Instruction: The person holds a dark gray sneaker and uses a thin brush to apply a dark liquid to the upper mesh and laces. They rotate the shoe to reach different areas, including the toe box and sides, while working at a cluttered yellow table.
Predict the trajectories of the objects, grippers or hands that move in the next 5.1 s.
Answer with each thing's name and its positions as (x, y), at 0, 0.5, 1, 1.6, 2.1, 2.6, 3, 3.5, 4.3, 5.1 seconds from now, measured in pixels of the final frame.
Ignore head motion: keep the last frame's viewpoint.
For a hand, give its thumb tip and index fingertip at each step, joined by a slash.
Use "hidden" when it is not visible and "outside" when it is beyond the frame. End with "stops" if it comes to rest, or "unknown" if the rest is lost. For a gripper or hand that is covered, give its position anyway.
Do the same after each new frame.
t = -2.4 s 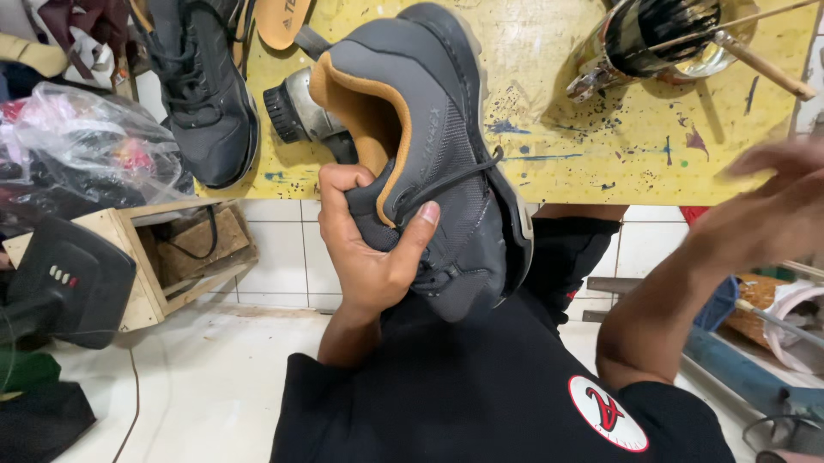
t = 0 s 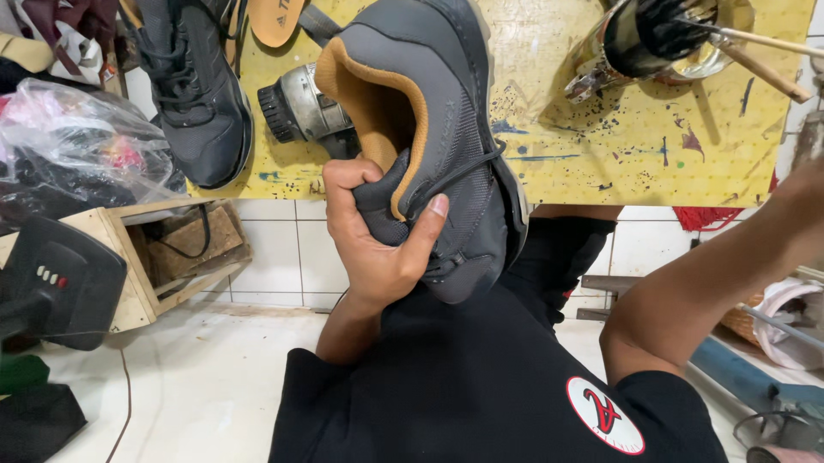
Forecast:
dark gray sneaker with tan lining: (425, 144) (434, 146) (424, 155) (418, 160) (421, 158) (420, 158) (421, 159) (423, 158) (424, 158) (429, 152)
thin wooden-handled brush: hidden hidden (772, 186) (662, 277) (656, 277) (650, 292) (650, 298) (654, 316) (653, 317) (658, 308)
left hand: (438, 201)/(379, 187) (445, 205)/(383, 191) (425, 204)/(362, 183) (420, 213)/(351, 189) (424, 214)/(356, 193) (423, 219)/(355, 195) (424, 220)/(357, 196) (427, 219)/(360, 199) (427, 214)/(362, 194) (427, 200)/(368, 175)

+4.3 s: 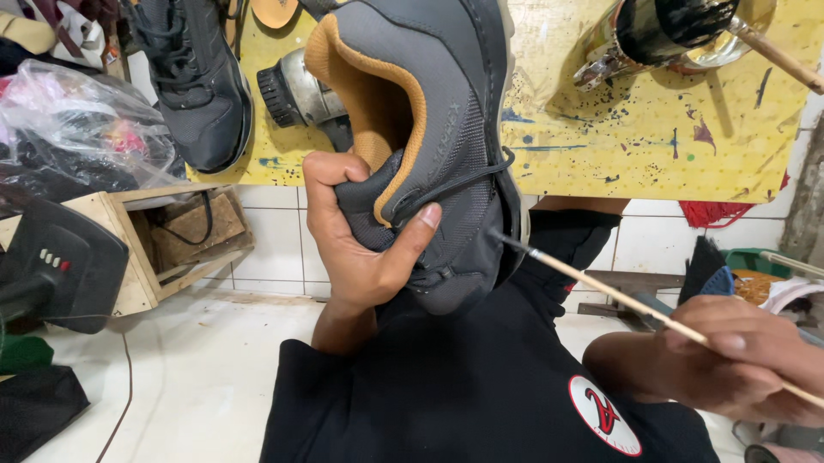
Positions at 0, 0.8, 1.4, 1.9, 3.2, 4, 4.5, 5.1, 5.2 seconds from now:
dark gray sneaker with tan lining: (427, 149) (433, 143) (440, 141) (443, 143) (443, 151) (440, 146) (447, 144) (457, 153) (454, 155)
thin wooden-handled brush: (659, 316) (664, 308) (646, 340) (634, 355) (659, 315) (649, 333) (655, 320) (665, 314) (667, 320)
left hand: (430, 208)/(363, 185) (430, 192)/(370, 166) (445, 184)/(392, 157) (449, 186)/(400, 159) (448, 181)/(402, 136) (456, 160)/(418, 108) (463, 164)/(427, 114) (460, 184)/(435, 138) (458, 187)/(434, 141)
right hand: (768, 384)/(743, 351) (792, 367)/(741, 333) (712, 397)/(693, 359) (679, 406)/(671, 374) (801, 399)/(726, 339) (745, 392)/(696, 343) (762, 404)/(711, 354) (766, 396)/(722, 348) (781, 417)/(730, 355)

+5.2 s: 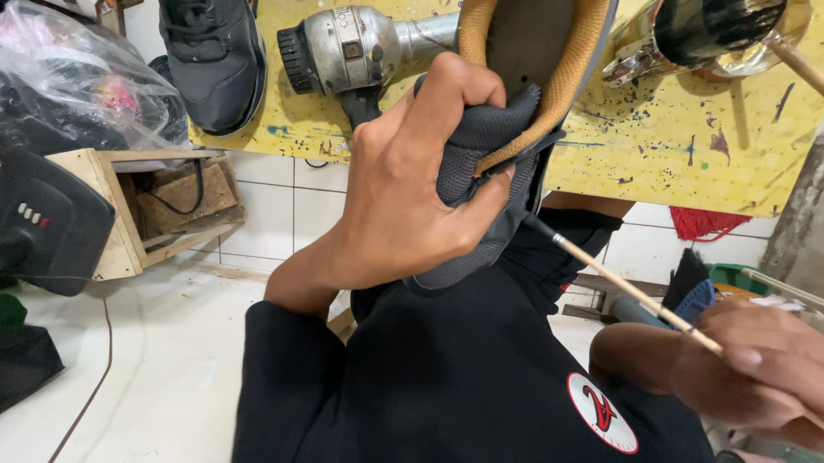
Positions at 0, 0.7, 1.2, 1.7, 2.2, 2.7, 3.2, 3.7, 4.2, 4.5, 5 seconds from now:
dark gray sneaker with tan lining: (506, 131) (503, 137) (494, 128) (501, 121) (505, 116) (510, 116) (511, 121) (494, 127) (492, 124) stops
thin wooden-handled brush: (680, 323) (679, 299) (672, 307) (671, 317) (663, 324) (661, 331) (678, 315) (701, 265) (696, 261) (674, 300) (679, 308)
left hand: (502, 167)/(491, 113) (501, 174)/(478, 129) (501, 151)/(468, 90) (513, 134)/(496, 54) (518, 131)/(503, 56) (520, 133)/(507, 56) (520, 136)/(504, 58) (497, 146)/(456, 75) (496, 141)/(455, 69) stops
right hand: (790, 424)/(739, 362) (813, 371)/(750, 337) (820, 384)/(753, 341) outside/(754, 355) (811, 431)/(736, 376) (789, 413)/(747, 378) (809, 390)/(747, 345) (819, 332)/(772, 315) (813, 296)/(813, 310) (753, 327)/(690, 341) (823, 360)/(751, 332)

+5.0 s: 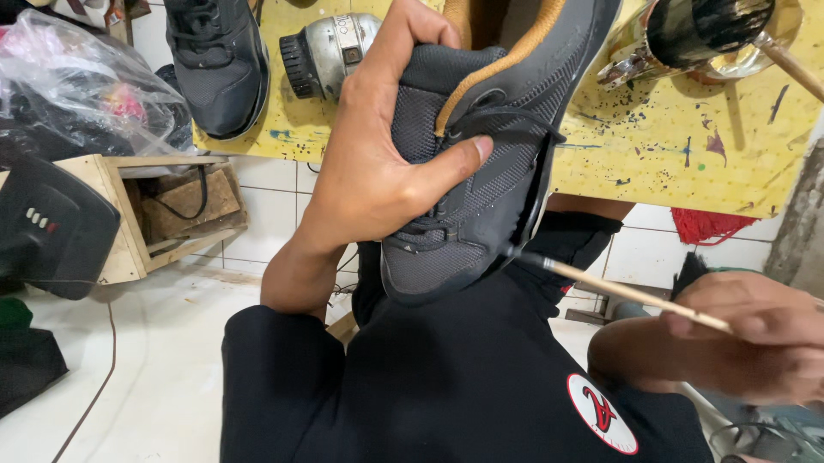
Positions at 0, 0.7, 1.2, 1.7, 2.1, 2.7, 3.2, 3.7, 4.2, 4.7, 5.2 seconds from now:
dark gray sneaker with tan lining: (483, 121) (487, 116) (485, 127) (492, 128) (498, 131) (501, 131) (495, 132) (493, 131) (487, 129) (474, 116) (471, 109)
thin wooden-handled brush: (676, 309) (673, 307) (684, 282) (678, 306) (675, 305) (657, 341) (666, 326) (686, 287) (682, 283) (672, 302) (662, 310)
left hand: (490, 139)/(449, 69) (497, 136)/(457, 64) (495, 146)/(452, 83) (498, 148)/(461, 95) (502, 152)/(471, 101) (503, 156)/(471, 108) (499, 159)/(465, 113) (496, 165)/(453, 115) (485, 160)/(437, 107) (472, 132)/(406, 81) (466, 124)/(401, 87)
right hand: (819, 358)/(747, 332) outside/(764, 347) (814, 370)/(758, 327) (811, 414)/(741, 354) (749, 402)/(734, 347) (763, 403)/(708, 365) outside/(741, 360) (741, 343)/(799, 359) (789, 369)/(804, 345) (822, 379)/(759, 331) (747, 370)/(703, 333)

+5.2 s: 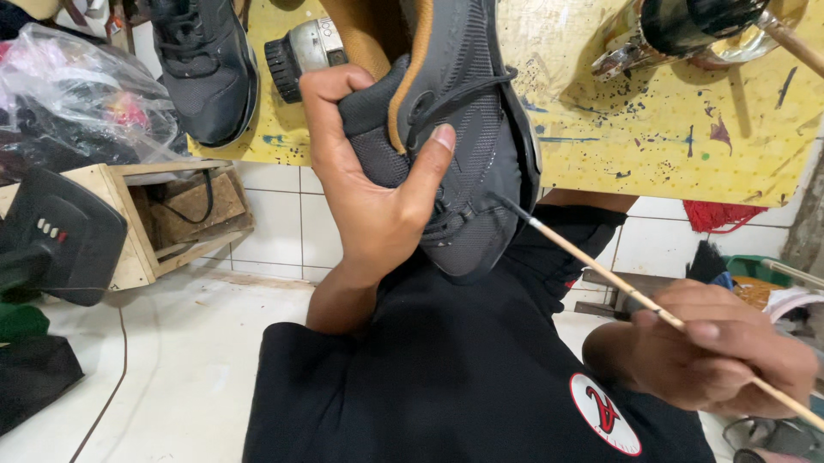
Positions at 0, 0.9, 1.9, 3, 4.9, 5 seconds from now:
dark gray sneaker with tan lining: (444, 113) (450, 110) (444, 103) (455, 111) (472, 84) (474, 80)
thin wooden-handled brush: (657, 310) (646, 320) (644, 331) outside hidden outside
left hand: (441, 129)/(370, 94) (454, 130)/(390, 102) (438, 127)/(363, 101) (435, 127)/(376, 70) (473, 81)/(420, 3) (471, 77)/outside
right hand: (744, 373)/(700, 334) (702, 378)/(668, 333) (718, 403)/(678, 361) outside/(823, 47) unknown

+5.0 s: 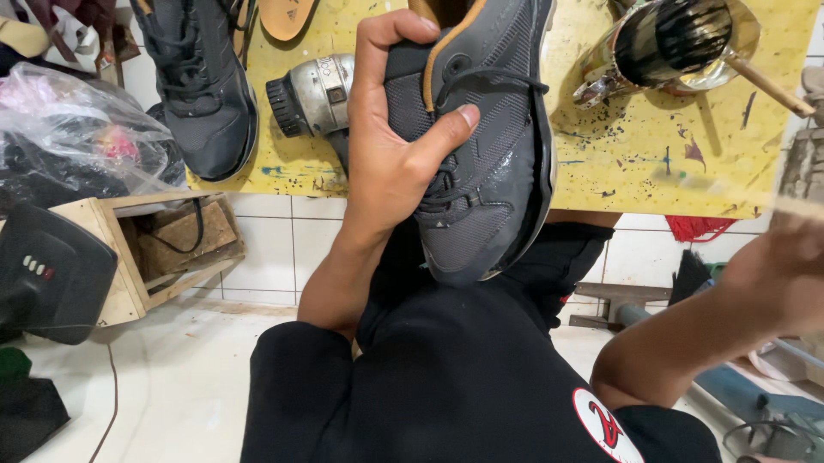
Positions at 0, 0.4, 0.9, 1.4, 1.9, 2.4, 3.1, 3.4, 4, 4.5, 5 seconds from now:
thin wooden-handled brush: (801, 206) (674, 323) (668, 319) (671, 320) (670, 322) (665, 345) (657, 353) (662, 344) (667, 341) (671, 329) (660, 346)
left hand: (472, 108)/(427, 40) (477, 101)/(433, 36) (480, 106)/(440, 42) (475, 114)/(434, 53) (474, 122)/(432, 58) (481, 114)/(442, 52) (486, 97)/(439, 15) (486, 105)/(457, 48) (486, 109)/(456, 50) (484, 115)/(452, 59) (480, 91)/(440, 16)
right hand: outside (786, 382)/(710, 346) (776, 409)/(709, 349) (775, 410)/(707, 342) (780, 413)/(705, 353) (741, 402)/(717, 374) (713, 407)/(677, 384) (728, 379)/(716, 374) (737, 401)/(718, 377) (769, 422)/(692, 362) (716, 389)/(707, 372)

